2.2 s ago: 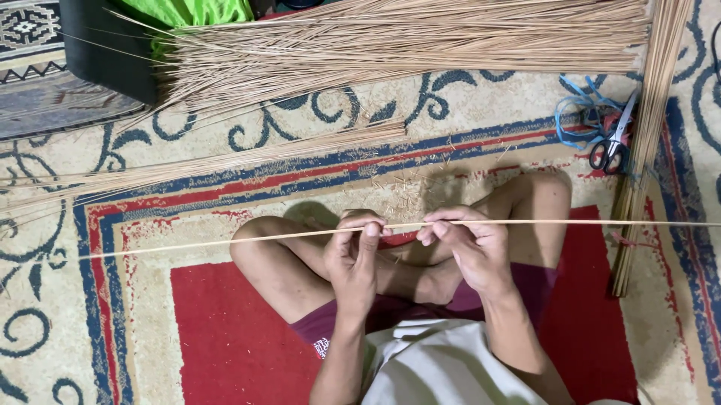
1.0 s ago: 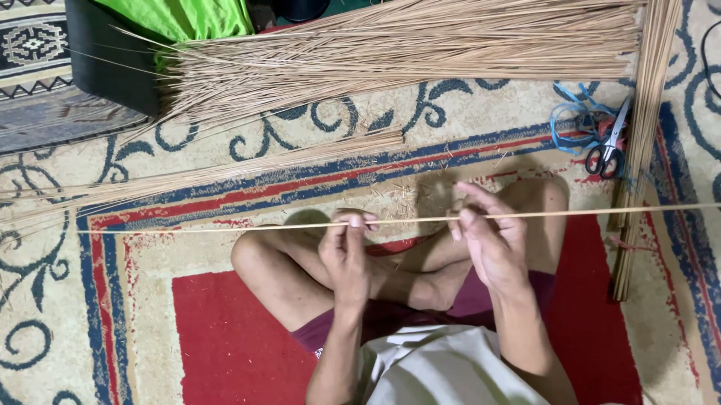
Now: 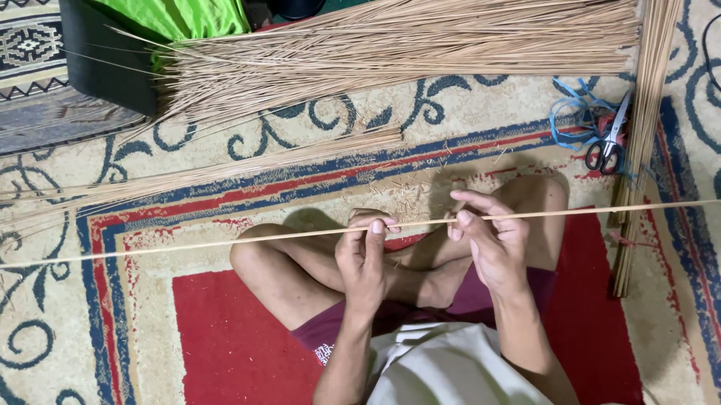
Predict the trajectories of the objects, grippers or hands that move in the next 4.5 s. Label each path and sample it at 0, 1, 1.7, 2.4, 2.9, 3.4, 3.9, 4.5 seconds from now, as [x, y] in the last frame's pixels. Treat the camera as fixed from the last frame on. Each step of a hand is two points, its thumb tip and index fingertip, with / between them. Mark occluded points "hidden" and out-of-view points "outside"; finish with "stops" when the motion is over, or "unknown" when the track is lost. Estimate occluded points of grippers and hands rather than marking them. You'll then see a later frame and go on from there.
long thin palm-leaf rib stick: [389, 226] [374, 234] [349, 236] [312, 243] [311, 241] [311, 236] [314, 240] [303, 239]
left hand: [376, 219]/[393, 221] [381, 225]/[405, 225] [377, 226]/[398, 227] [368, 227]/[389, 230] [355, 228]/[378, 230] [351, 227]/[375, 228] [347, 231]/[371, 233] [336, 232]/[360, 234]
right hand: [462, 216]/[454, 195] [457, 213]/[442, 206] [455, 217]/[436, 215] [490, 211]/[463, 219] [450, 235]/[442, 223] [448, 225]/[439, 226] [461, 222]/[447, 224] [430, 244]/[432, 230]

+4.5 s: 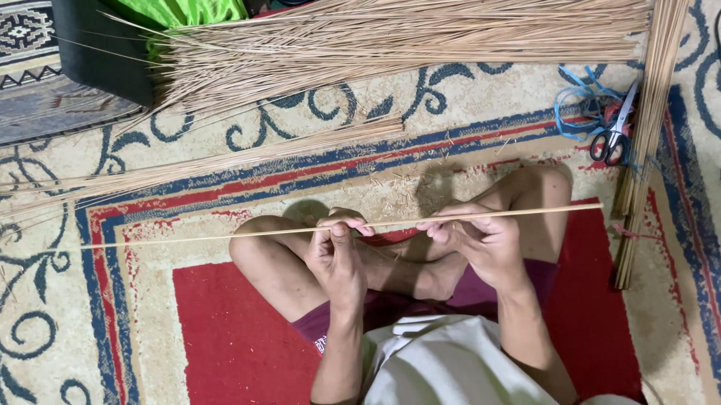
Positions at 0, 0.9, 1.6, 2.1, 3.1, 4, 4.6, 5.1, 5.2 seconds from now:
long thin palm-leaf rib stick: [302, 231] [295, 235] [292, 232] [277, 240] [248, 242] [245, 239] [243, 250] [247, 272] [249, 281]
left hand: [336, 224]/[361, 226] [363, 220]/[374, 224] [374, 219]/[382, 221] [383, 214]/[396, 214] [353, 217]/[366, 216] [339, 217]/[350, 214] [346, 220]/[356, 221] [361, 225]/[376, 229] [369, 229]/[384, 233]
right hand: [432, 236]/[434, 222] [419, 236]/[427, 194] [476, 204]/[443, 213] [458, 202]/[445, 190] [459, 211]/[446, 206] [479, 205]/[455, 208] [487, 195]/[467, 203] [495, 182]/[472, 193] [492, 183]/[473, 193]

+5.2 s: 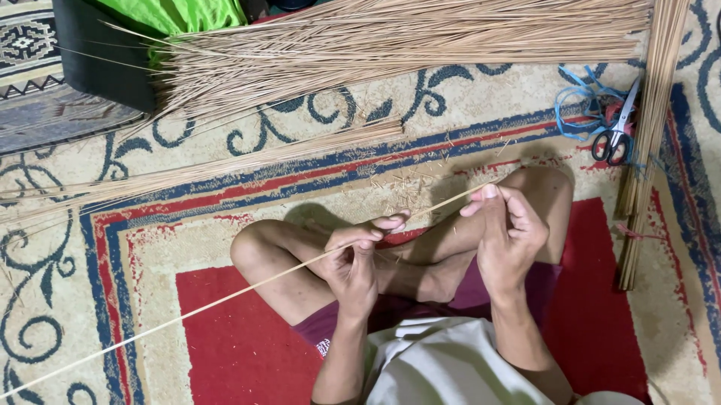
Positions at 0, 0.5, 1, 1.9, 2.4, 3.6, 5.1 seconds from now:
long thin palm-leaf rib stick: [248, 288] [250, 265] [237, 267] [241, 289] [252, 296] [255, 224] [256, 242]
left hand: [367, 235]/[382, 238] [356, 226]/[371, 228] [343, 232]/[354, 232] [371, 238]/[387, 239] [386, 233]/[393, 237] [340, 212]/[352, 211] [343, 218]/[355, 220]
right hand: [489, 186]/[471, 196] [439, 220]/[433, 227] [464, 196]/[455, 199] [423, 239]/[427, 209] [440, 223]/[431, 230] [454, 219]/[454, 219] [487, 201]/[475, 200]

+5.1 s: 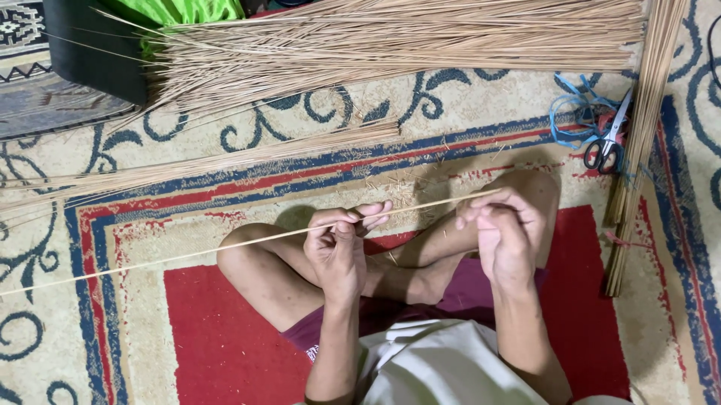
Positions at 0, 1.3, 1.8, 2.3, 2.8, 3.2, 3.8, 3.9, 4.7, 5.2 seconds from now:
long thin palm-leaf rib stick: [250, 242] [254, 237] [257, 223] [269, 219] [280, 185] [269, 187] [281, 191] [282, 188] [275, 199] [283, 191]
left hand: [340, 219]/[352, 222] [351, 215]/[362, 217] [397, 213]/[380, 202] [397, 220]/[383, 204] [366, 206]/[375, 188] [438, 207]/[434, 187] [370, 197]/[383, 205] [357, 193]/[370, 200] [414, 201]/[415, 198] [374, 197]/[390, 228]
right hand: [485, 206]/[473, 204] [466, 223]/[441, 187] [465, 210]/[446, 207] [488, 204]/[466, 200] [516, 195]/[496, 189] [496, 202]/[475, 197] [513, 198]/[494, 193] [520, 194]/[502, 189] [510, 195]/[494, 195] [530, 191]/[516, 194]

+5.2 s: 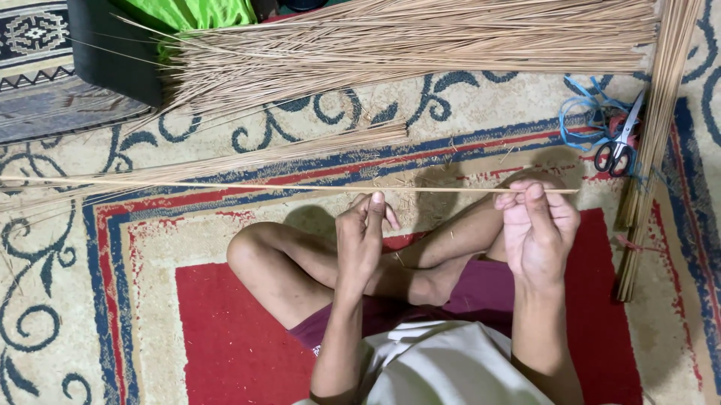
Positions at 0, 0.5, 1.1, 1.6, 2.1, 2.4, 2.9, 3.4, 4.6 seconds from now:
long thin palm-leaf rib stick: [291, 188] [283, 204] [283, 225] [285, 210] [293, 230] [302, 231] [305, 246] [305, 271] [306, 222]
left hand: [380, 194]/[395, 226] [415, 205]/[410, 196] [411, 219]/[410, 209] [406, 211]/[408, 219] [389, 216]/[408, 218] [393, 221]/[411, 223] [404, 226]/[422, 226] [414, 226]/[428, 219] [392, 213]/[408, 217]
right hand: [536, 191]/[522, 193] [520, 199]/[505, 199] [522, 201]/[508, 202] [525, 200]/[511, 201] [481, 208]/[457, 200] [433, 224]/[423, 233] [451, 212]/[431, 226] [447, 212]/[437, 220] [435, 224]/[428, 220]

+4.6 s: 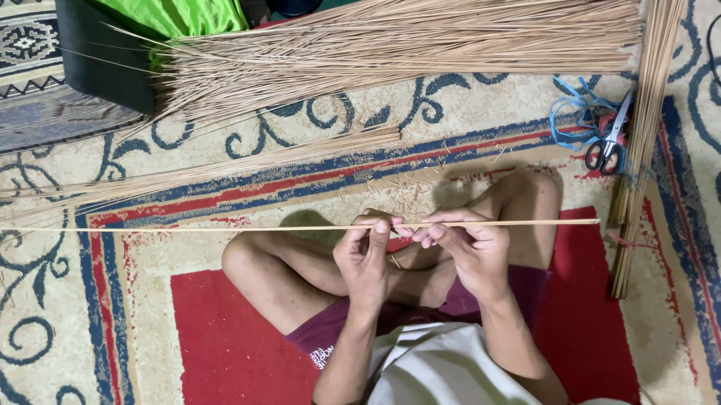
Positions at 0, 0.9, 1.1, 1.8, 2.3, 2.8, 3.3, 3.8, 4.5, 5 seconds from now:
long thin palm-leaf rib stick: [300, 228] [296, 224] [294, 228] [278, 235] [268, 231] [269, 231] [261, 228] [255, 239] stops
left hand: [386, 218]/[402, 221] [417, 225]/[409, 217] [415, 224]/[408, 220] [390, 217]/[385, 218] [370, 217]/[365, 216] [364, 216]/[361, 215] [352, 215]/[351, 215] [406, 220]/[392, 220] [401, 220]/[385, 218] [399, 222]/[382, 222]
right hand: [429, 227]/[422, 223] [445, 222]/[436, 217] [445, 222]/[435, 218] [463, 212]/[449, 220] [470, 216]/[461, 223] [456, 220]/[461, 178] [456, 213]/[443, 215] [447, 217]/[433, 230] [451, 216]/[440, 215] [453, 219]/[441, 218]

